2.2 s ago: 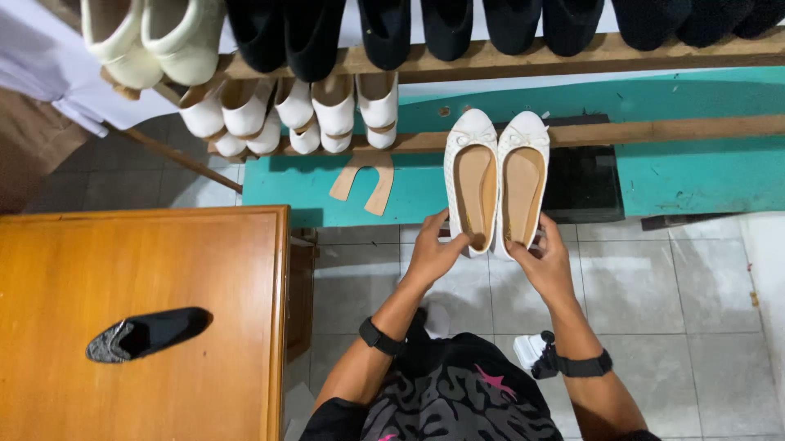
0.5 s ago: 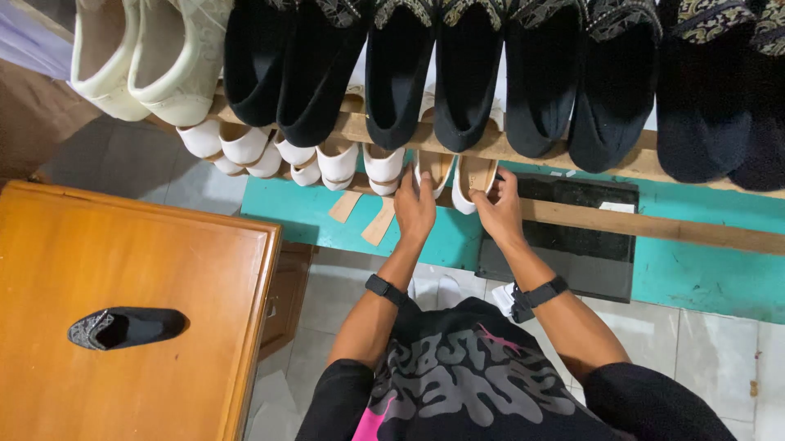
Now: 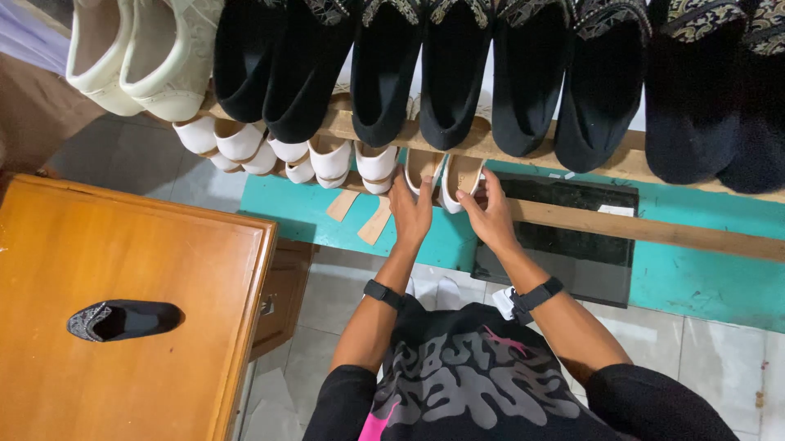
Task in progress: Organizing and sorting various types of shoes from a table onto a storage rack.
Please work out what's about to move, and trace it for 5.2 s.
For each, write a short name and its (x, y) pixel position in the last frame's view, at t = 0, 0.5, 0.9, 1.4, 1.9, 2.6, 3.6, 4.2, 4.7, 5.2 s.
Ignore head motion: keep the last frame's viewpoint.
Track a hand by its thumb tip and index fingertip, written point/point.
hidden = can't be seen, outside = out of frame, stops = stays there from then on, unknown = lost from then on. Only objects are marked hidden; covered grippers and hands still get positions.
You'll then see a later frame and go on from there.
white quilted ballet flat: (422, 169) (410, 155) (410, 155) hidden hidden hidden hidden hidden hidden hidden
white quilted ballet flat: (461, 180) (457, 169) (446, 137) hidden hidden hidden hidden hidden hidden hidden
left hand: (427, 179)/(399, 164) (413, 213)/(387, 193) (293, 304)/(280, 291) outside outside outside outside outside outside outside
right hand: (460, 194)/(480, 166) (461, 191)/(476, 161) (475, 143)/(506, 128) (168, 373)/(164, 378) outside outside outside outside outside outside

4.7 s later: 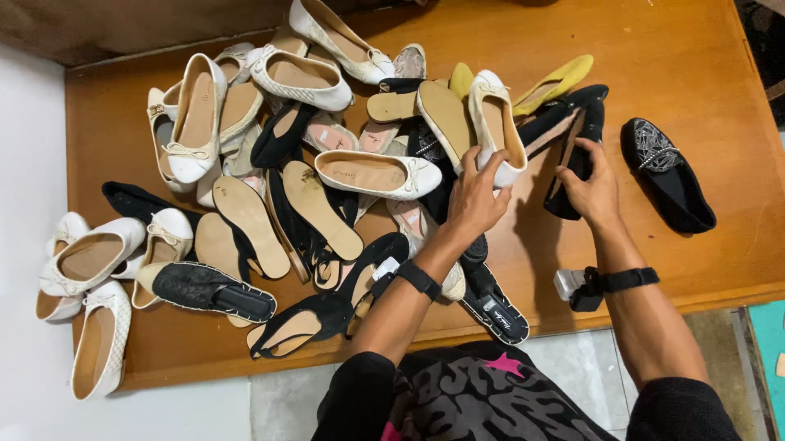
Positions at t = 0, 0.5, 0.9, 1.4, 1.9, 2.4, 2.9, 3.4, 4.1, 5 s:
cream flat with white toe cap: (497, 125) (496, 158) (470, 154) (470, 154) (470, 154) (470, 154) (470, 154) (470, 154) (483, 179) (613, 253)
cream flat with white toe cap: (444, 123) (444, 123) (435, 121) (480, 144) (477, 148) (433, 169) (406, 160) (570, 150) (562, 228) (669, 233)
white quilted ballet flat: (378, 174) (378, 174) (378, 175) (395, 202) (414, 210) (380, 219) (348, 214) (347, 178) (353, 193) (353, 193)
black loafer with gold embroidery: (577, 159) (540, 165) (520, 162) stops
left hand: (508, 188)/(506, 156) (494, 203)/(498, 161) (366, 219)/(357, 184) (360, 218)/(360, 217) (395, 226)/(390, 224) (343, 226)/(341, 220) (320, 238)/(313, 237) (344, 212)/(316, 193) (477, 228)/(470, 210) (591, 303)/(591, 293)
right hand: (559, 173)/(578, 145) (545, 141)/(549, 126) (455, 186)/(453, 143) (499, 186)/(508, 164) (525, 196)/(494, 171) (469, 199)/(453, 193) (444, 192)/(427, 185) (578, 211)/(562, 176) (572, 267)/(586, 257) (655, 295)/(671, 293)

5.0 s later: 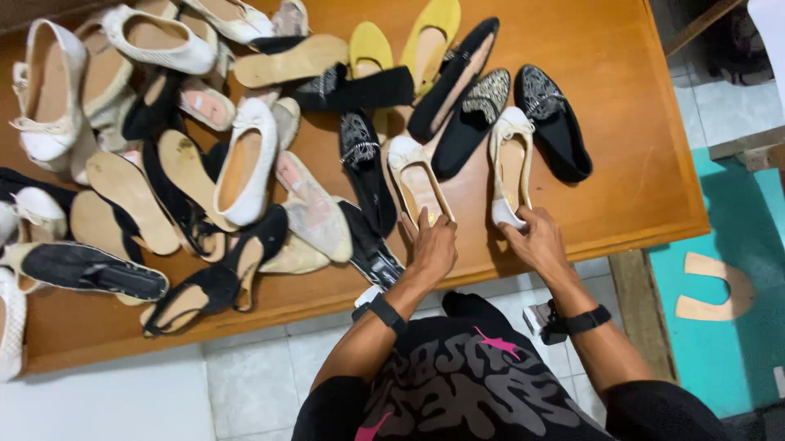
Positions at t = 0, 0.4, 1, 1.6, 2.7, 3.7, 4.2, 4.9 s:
cream flat with white toe cap: (420, 186) (473, 198) (468, 223) (456, 226) (532, 257) outside outside outside
cream flat with white toe cap: (512, 168) (556, 190) (502, 206) (479, 206) (573, 252) outside outside outside
left hand: (450, 242)/(453, 233) (488, 256)/(481, 247) (468, 259)/(444, 230) (461, 255)/(432, 227) (515, 312)/(508, 258) outside outside outside
right hand: (501, 228)/(517, 224) (581, 257)/(587, 242) (535, 258)/(540, 239) (507, 255)/(514, 226) (569, 338)/(606, 297) outside outside outside

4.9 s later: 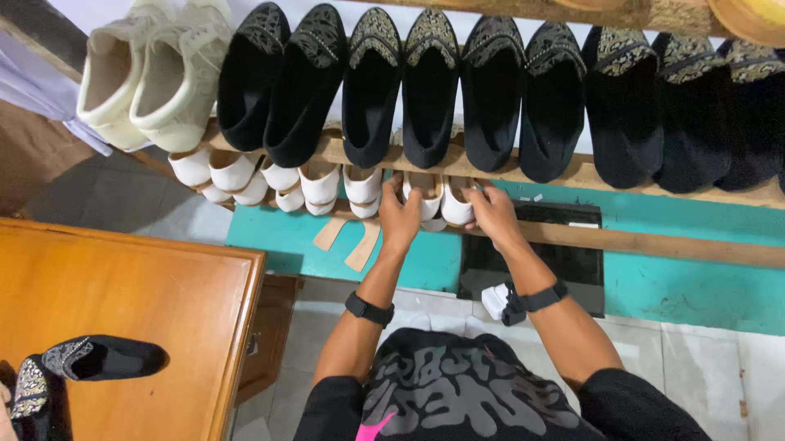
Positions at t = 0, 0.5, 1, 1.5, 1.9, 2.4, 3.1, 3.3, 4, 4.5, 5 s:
cream flat with white toe cap: (422, 194) (421, 178) (426, 177) (424, 174) (379, 186) (379, 186) hidden hidden hidden hidden hidden
cream flat with white toe cap: (459, 198) (452, 182) (461, 185) (463, 178) (419, 187) (419, 187) hidden hidden hidden hidden hidden
left hand: (416, 188)/(400, 175) (417, 165)/(408, 155) (447, 164)/(424, 155) (453, 187)/(413, 157) (404, 236)/(386, 217) outside outside outside outside outside unknown
right hand: (470, 192)/(465, 196) (466, 162)/(464, 170) (476, 164)/(477, 157) (475, 178)/(495, 152) (458, 208)/(467, 174) (362, 350)/(354, 339) outside outside outside outside outside

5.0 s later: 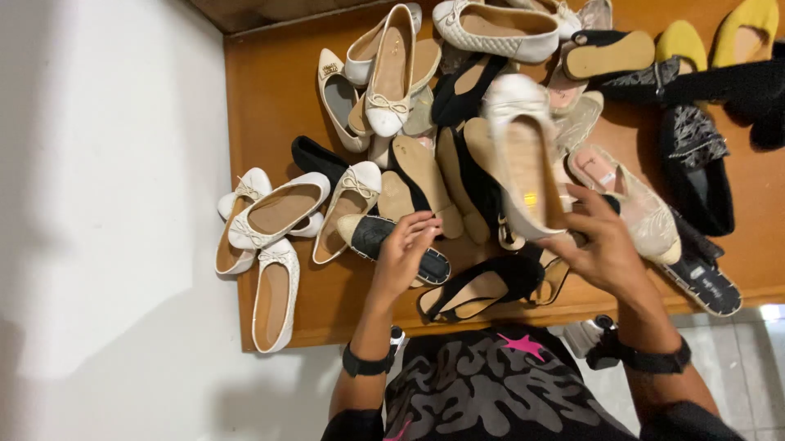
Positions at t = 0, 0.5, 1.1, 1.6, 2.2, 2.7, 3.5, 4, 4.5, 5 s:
white quilted ballet flat: (525, 157) (369, 180) (376, 202) (399, 192) (432, 174) (439, 196) (469, 195) (471, 199) (478, 181) (460, 189)
white quilted ballet flat: (495, 29) (495, 29) (497, 16) (480, 122) (483, 185) (502, 168) (515, 169) (521, 183) (542, 164) (525, 173)
left hand: (427, 230)/(427, 215) (389, 200)/(381, 182) (388, 212)/(382, 200) (410, 208)/(405, 190) (512, 221)/(497, 205) (487, 225)/(444, 214) (515, 249)/(480, 220) (497, 241)/(478, 223) (517, 245)/(489, 219) (505, 238)/(486, 222)
right hand: (541, 246)/(549, 222) (431, 200)/(404, 179) (531, 31)/(528, 9) (515, 158)/(519, 151) (534, 266)/(524, 210) (553, 238)/(556, 220) (572, 234)/(568, 231) (557, 227)/(583, 187) (587, 249)/(604, 204) (580, 265)/(599, 220)

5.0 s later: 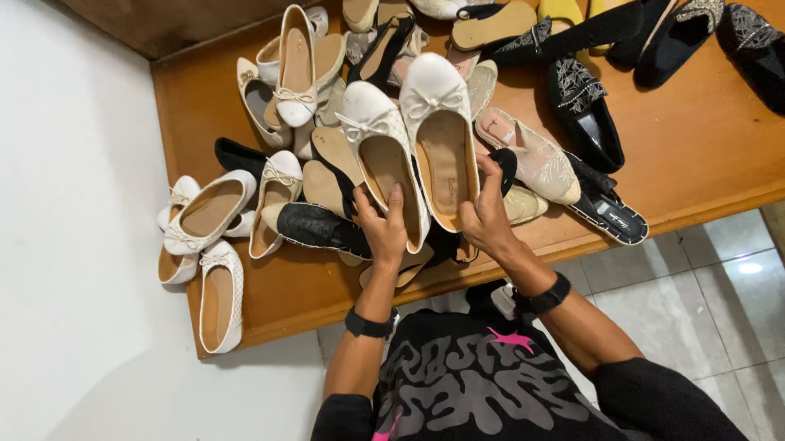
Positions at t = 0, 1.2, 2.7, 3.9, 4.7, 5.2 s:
white quilted ballet flat: (383, 165) (391, 168) outside outside outside outside
white quilted ballet flat: (439, 141) (444, 162) outside outside outside outside
left hand: (396, 186)/(382, 177) (394, 186)/(383, 182) outside outside outside outside
right hand: (472, 201)/(474, 155) (459, 216)/(469, 176) outside outside outside outside

